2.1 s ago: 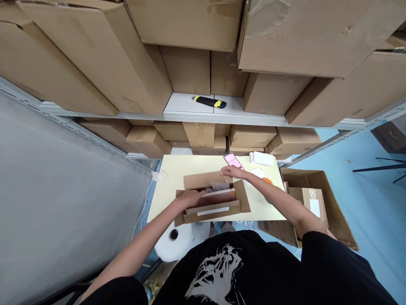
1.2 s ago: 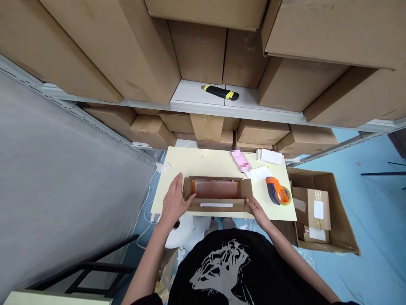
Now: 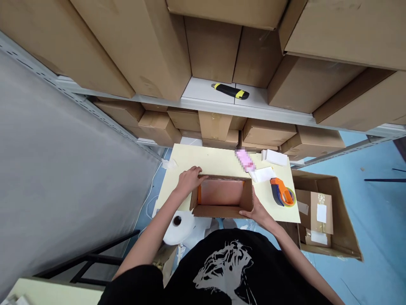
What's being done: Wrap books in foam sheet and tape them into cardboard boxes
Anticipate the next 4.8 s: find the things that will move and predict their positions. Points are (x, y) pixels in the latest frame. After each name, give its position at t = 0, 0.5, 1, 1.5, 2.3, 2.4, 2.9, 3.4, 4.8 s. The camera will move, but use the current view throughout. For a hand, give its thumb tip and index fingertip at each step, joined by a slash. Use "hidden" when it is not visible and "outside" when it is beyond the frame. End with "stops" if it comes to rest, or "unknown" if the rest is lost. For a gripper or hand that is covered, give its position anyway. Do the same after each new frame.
small cardboard box: (221, 197) (220, 198) (219, 193) (219, 195) (219, 195) (219, 195) (222, 192) (214, 190) (218, 197)
orange and blue tape dispenser: (282, 193) (282, 193) (282, 193) (287, 188) (288, 187) (288, 186) (261, 195) (249, 201) (257, 198)
left hand: (205, 175)/(201, 174) (207, 176)/(209, 175) (202, 184)/(206, 179) (210, 190)/(208, 177) (209, 189)/(208, 176) (209, 188)/(208, 176) (216, 190)/(220, 186) (232, 202)/(236, 198) (239, 175)/(234, 179)
right hand: (239, 210)/(252, 185) (240, 213)/(240, 197) (242, 198)/(245, 187) (268, 190)/(274, 186) (282, 195)/(291, 186) (284, 199)/(292, 187) (268, 203)/(267, 190) (259, 209)/(256, 191) (261, 200)/(261, 195)

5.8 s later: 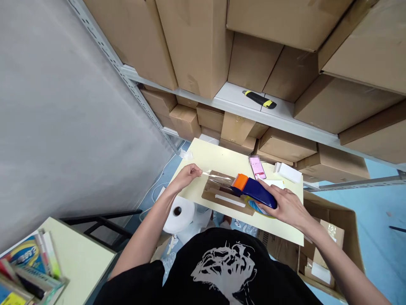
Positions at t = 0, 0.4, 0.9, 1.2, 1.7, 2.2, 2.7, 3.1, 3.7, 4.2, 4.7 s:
small cardboard box: (227, 193) (227, 193) (227, 193) (227, 193) (224, 193) (224, 192) (231, 189) (233, 189) (231, 191) (234, 178) (234, 178)
orange and blue tape dispenser: (254, 192) (238, 192) (236, 192) (234, 192) (232, 191) (231, 191) (269, 198) (273, 202) (277, 202) (246, 167) (253, 187)
left hand: (206, 171)/(199, 174) (197, 178)/(193, 182) (195, 176)/(192, 179) (195, 179)/(193, 182) (206, 183)/(206, 187) (213, 180)/(219, 172) (217, 181)/(222, 172) (216, 179)/(212, 167) (212, 179)/(212, 182) (213, 169)/(214, 164) (216, 170)/(218, 167)
right hand: (258, 203)/(258, 179) (245, 201)/(242, 184) (243, 200)/(240, 182) (241, 199)/(237, 184) (239, 198)/(235, 182) (237, 200)/(235, 182) (276, 208)/(270, 188) (279, 211)/(275, 196) (284, 213)/(277, 197) (246, 168)/(244, 157) (258, 198)/(255, 179)

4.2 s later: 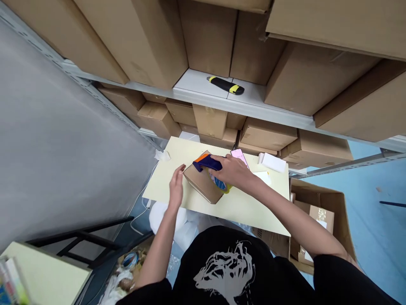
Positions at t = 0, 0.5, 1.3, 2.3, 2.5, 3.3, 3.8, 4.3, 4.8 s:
small cardboard box: (204, 180) (204, 179) (213, 182) (213, 196) (213, 194) (211, 190) (210, 185) (209, 180) (203, 186)
orange and blue tape dispenser: (211, 167) (218, 189) (236, 220) (198, 174) (196, 174) (239, 233) (237, 221) (237, 214) (226, 190)
left hand: (181, 171)/(185, 165) (185, 173)/(188, 168) (192, 171)/(196, 168) (185, 176)/(186, 170) (186, 175)/(187, 170) (187, 175)/(189, 170) (186, 171)/(187, 167) (185, 166)/(188, 169) (174, 173)/(181, 176)
right hand: (210, 168)/(211, 156) (223, 202)/(221, 180) (241, 237)/(239, 215) (196, 179)/(201, 165) (194, 181)/(199, 167) (246, 249)/(241, 227) (241, 236)/(238, 219) (241, 228)/(238, 213) (233, 205)/(229, 186)

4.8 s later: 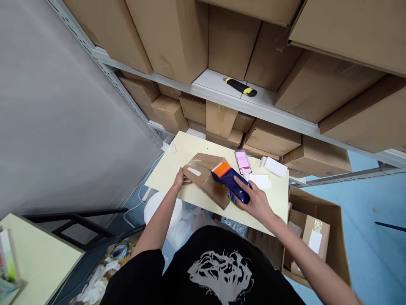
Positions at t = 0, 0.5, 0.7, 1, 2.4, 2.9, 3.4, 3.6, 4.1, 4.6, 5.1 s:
small cardboard box: (206, 179) (197, 173) (200, 176) (203, 169) (204, 169) (206, 171) (207, 178) (205, 179) (202, 179) (203, 175) (204, 175)
orange and blue tape dispenser: (231, 181) (196, 154) (197, 158) (224, 202) (227, 198) (238, 206) (244, 209) (242, 205) (248, 207) (252, 209) (252, 212)
left hand: (180, 163)/(186, 168) (180, 161)/(181, 157) (181, 160)/(184, 158) (183, 159)/(185, 158) (196, 162)/(194, 151) (200, 159)/(193, 157) (228, 181)/(232, 177) (232, 187)/(231, 187) (227, 180)/(226, 184) stops
right hand: (237, 196)/(235, 177) (195, 162)/(197, 146) (197, 167)/(198, 151) (226, 210)/(222, 186) (232, 213)/(228, 193) (245, 223)/(240, 200) (249, 223)/(244, 202) (247, 220)/(242, 199) (252, 225)/(250, 212) (253, 221)/(261, 209) (265, 212)/(252, 211)

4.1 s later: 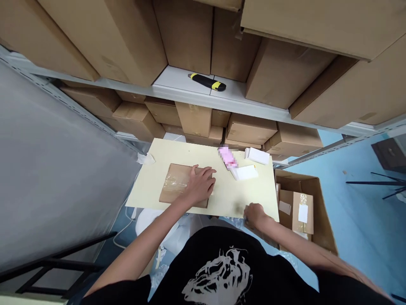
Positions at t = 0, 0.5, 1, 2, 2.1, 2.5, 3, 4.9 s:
small cardboard box: (185, 186) (184, 183) (184, 182) (185, 184) (185, 184) (185, 185) (185, 185) (196, 195)
orange and blue tape dispenser: (238, 202) (243, 200) (244, 204) (246, 198) stops
left hand: (212, 181)/(212, 184) (211, 180)/(211, 183) (210, 179)/(211, 183) (209, 181)/(215, 180) (209, 181)/(216, 177) (207, 179)/(217, 169) (209, 176)/(217, 168) (173, 197)/(172, 175)
right hand: (244, 218)/(241, 205) (245, 212)/(251, 199) (254, 202)/(243, 204) unknown

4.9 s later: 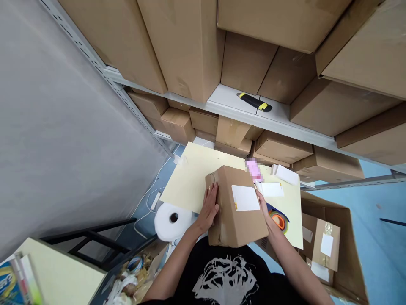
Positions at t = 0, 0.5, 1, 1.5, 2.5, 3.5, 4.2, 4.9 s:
small cardboard box: (235, 207) (217, 202) (229, 201) (221, 195) stops
white label sheet: (272, 190) (272, 190) (272, 190) (272, 190) (272, 186) (272, 187) (280, 186) (279, 185)
left hand: (219, 205)/(217, 184) (227, 208)/(220, 184) (216, 196)/(211, 183) (215, 189)/(207, 178) (267, 188)/(264, 184) (266, 188)/(262, 186) (276, 189)/(276, 190) (277, 188)/(278, 189)

